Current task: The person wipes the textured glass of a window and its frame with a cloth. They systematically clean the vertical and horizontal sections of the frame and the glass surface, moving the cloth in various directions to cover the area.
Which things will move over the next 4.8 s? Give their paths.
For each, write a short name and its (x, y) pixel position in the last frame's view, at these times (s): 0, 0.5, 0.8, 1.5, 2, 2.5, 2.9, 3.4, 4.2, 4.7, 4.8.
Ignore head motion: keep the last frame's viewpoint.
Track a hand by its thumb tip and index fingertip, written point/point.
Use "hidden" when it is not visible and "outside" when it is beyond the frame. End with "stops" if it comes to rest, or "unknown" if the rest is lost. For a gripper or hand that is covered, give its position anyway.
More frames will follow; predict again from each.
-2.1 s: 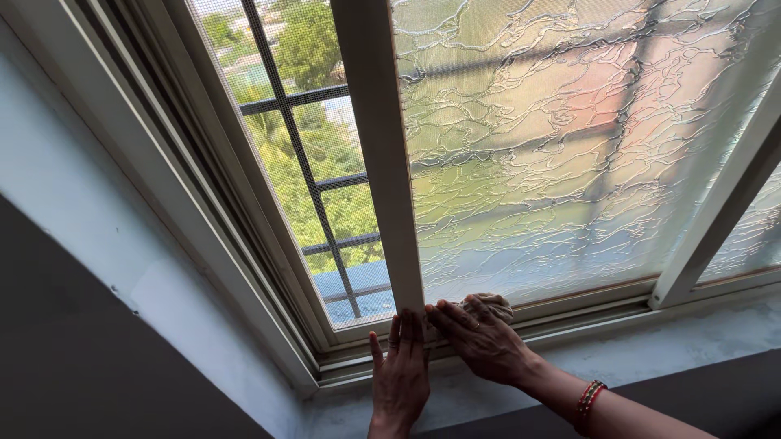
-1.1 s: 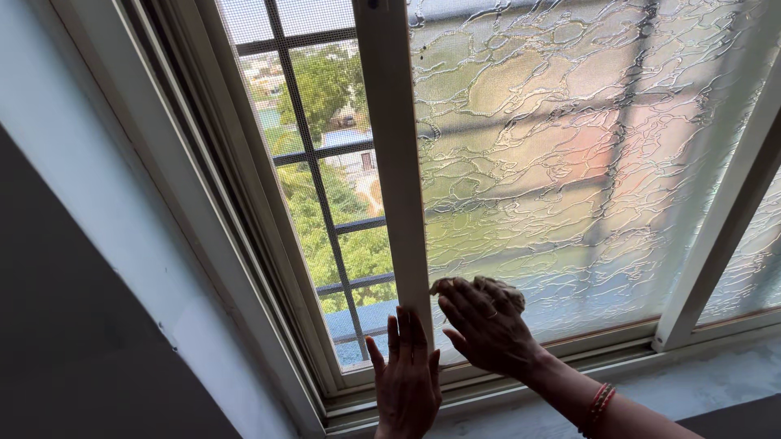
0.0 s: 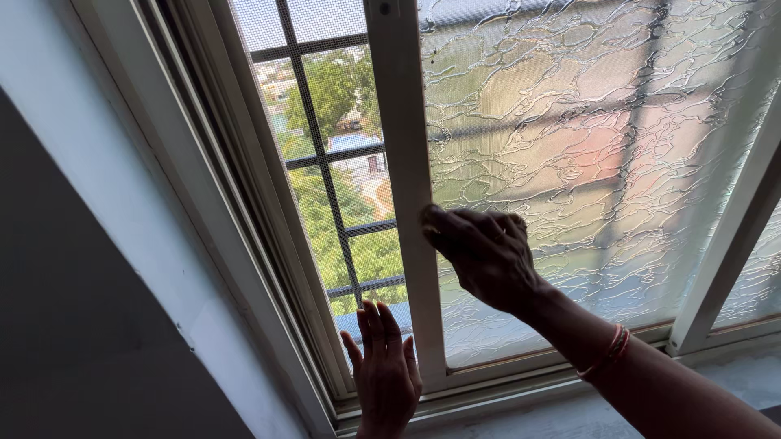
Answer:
crumpled beige cloth: (470, 224) (449, 251) (459, 332) (454, 304) (365, 361) (420, 417) (440, 246) (509, 291) (540, 248) (535, 244) (555, 204)
left hand: (409, 339)/(379, 306) (402, 346)/(370, 314) (401, 365)/(377, 330) (433, 413)/(394, 371) outside/(358, 404) outside/(358, 404) unknown
right hand: (439, 242)/(423, 226) (400, 283)/(386, 249) (433, 368)/(407, 338) (442, 330)/(415, 310) (392, 385)/(362, 363) (434, 421)/(442, 406) (448, 258)/(431, 232) (512, 302)/(495, 275) (521, 271)/(502, 249) (490, 270)/(471, 240) (527, 224)/(520, 184)

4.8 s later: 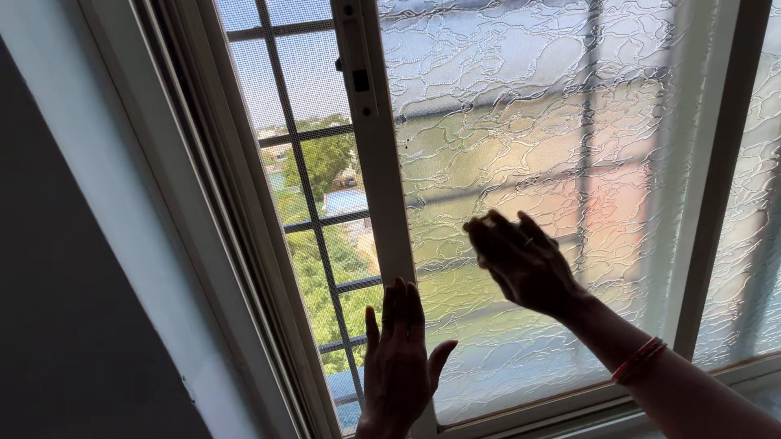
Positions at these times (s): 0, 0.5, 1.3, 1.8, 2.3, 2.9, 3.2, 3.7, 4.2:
crumpled beige cloth: (500, 240) (455, 191) (437, 189) outside (432, 136) outside outside outside outside
left hand: (454, 342)/(408, 288) (452, 344)/(414, 291) (393, 194)/(395, 151) (406, 242)/(394, 199) (387, 77)/(378, 4) (412, 132)/(401, 78) (387, 40)/outside (389, 23)/outside (398, 14)/outside
right hand: (482, 259)/(470, 226) (446, 203)/(429, 166) (426, 213)/(415, 173) (371, 17)/outside (422, 161)/(410, 117) outside (414, 15)/outside outside outside

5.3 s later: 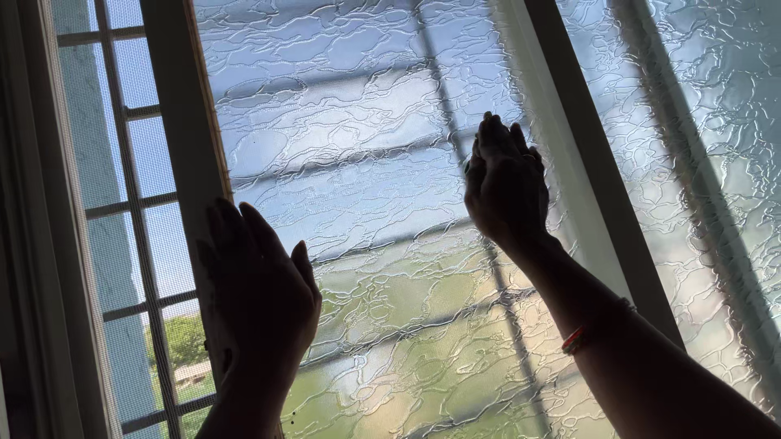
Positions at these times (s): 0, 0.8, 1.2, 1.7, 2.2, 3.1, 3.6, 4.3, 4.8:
crumpled beige cloth: (494, 146) (517, 175) (545, 274) (518, 215) (530, 342) (479, 402) (403, 307) outside (296, 317)
left hand: (302, 242)/(242, 203) (348, 244)/(280, 210) (426, 316)/(368, 274) (462, 337)/(407, 290) (456, 344)/(402, 300) (362, 310)/(326, 273) outside (283, 408)/(242, 358) outside
right hand: (475, 152)/(481, 112) (497, 191)/(509, 153) (522, 295)/(537, 249) (489, 234)/(501, 194) (509, 370)/(506, 322) outside/(412, 414) (390, 337)/(372, 299) outside (248, 341)/(232, 300)

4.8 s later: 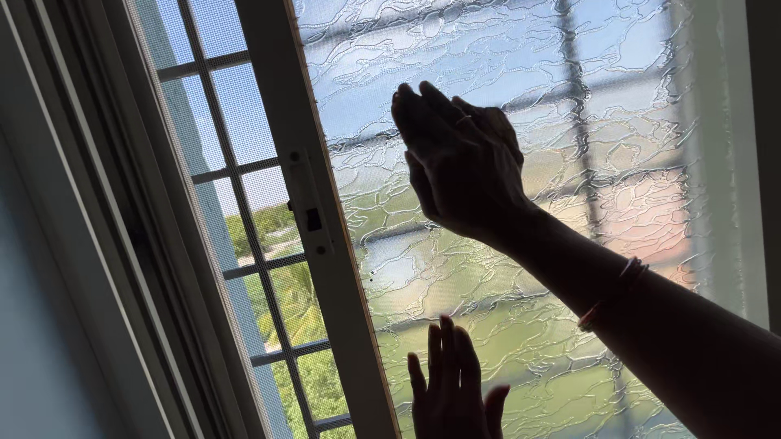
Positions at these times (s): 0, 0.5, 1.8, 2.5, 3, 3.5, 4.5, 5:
crumpled beige cloth: (473, 127) (483, 307) (495, 428) (559, 205) (604, 286) (581, 252) (646, 379) (583, 352)
left hand: (504, 376)/(458, 323) (382, 228)/(322, 177) (436, 317)/(387, 265) (465, 368)/(430, 321) (500, 281)/(461, 235) (538, 291)/(505, 249) (558, 396)/(524, 356) (551, 405)/(522, 364)
right hand: (416, 149)/(400, 101) (445, 364)/(408, 341) outside/(430, 438) (540, 208)/(542, 161) (569, 309)/(550, 277) (541, 269)/(527, 236) (619, 391)/(622, 354) (554, 364)/(551, 328)

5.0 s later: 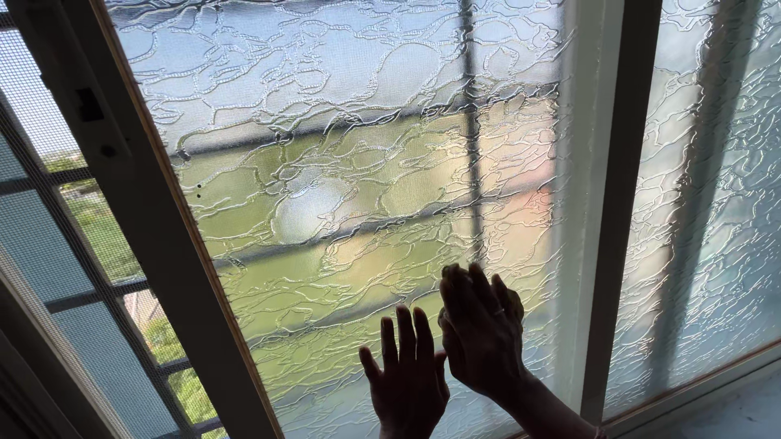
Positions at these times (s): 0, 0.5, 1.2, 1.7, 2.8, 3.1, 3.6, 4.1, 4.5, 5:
crumpled beige cloth: (478, 300) (489, 373) (414, 392) (373, 293) (259, 308) (312, 434) outside (412, 395) (504, 390) (441, 429)
left hand: (443, 349)/(415, 312) (438, 359)/(419, 321) (321, 387)/(289, 354) outside/(326, 407) outside outside outside/(286, 425) outside/(347, 411) outside/(348, 411) outside/(356, 416)
right hand: (447, 314)/(446, 277) (460, 388)/(451, 362) (378, 423)/(352, 402) (335, 315)/(311, 286) (215, 348)/(184, 297) outside/(260, 424) outside (394, 428)/(374, 381) (498, 407)/(491, 367) outside/(405, 425)

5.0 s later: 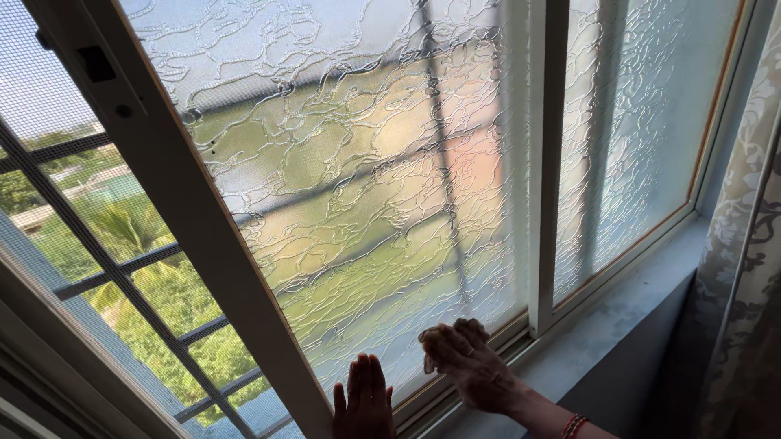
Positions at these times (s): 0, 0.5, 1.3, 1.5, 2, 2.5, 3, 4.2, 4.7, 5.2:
crumpled beige cloth: (454, 339) (461, 326) (517, 74) (511, 46) (500, 137) outside outside outside (547, 32) outside
left hand: (391, 390)/(372, 359) (386, 360)/(339, 333) (374, 302)/(308, 279) (398, 263)/(331, 232) (468, 26)/outside (431, 48)/outside (431, 50)/outside (446, 17)/outside (452, 22)/outside (460, 47)/outside
right hand: (452, 363)/(425, 343) (455, 348)/(449, 307) (532, 108)/(526, 31) (506, 68)/(517, 3) (482, 151)/(490, 124) outside outside outside (534, 65)/(538, 28) outside

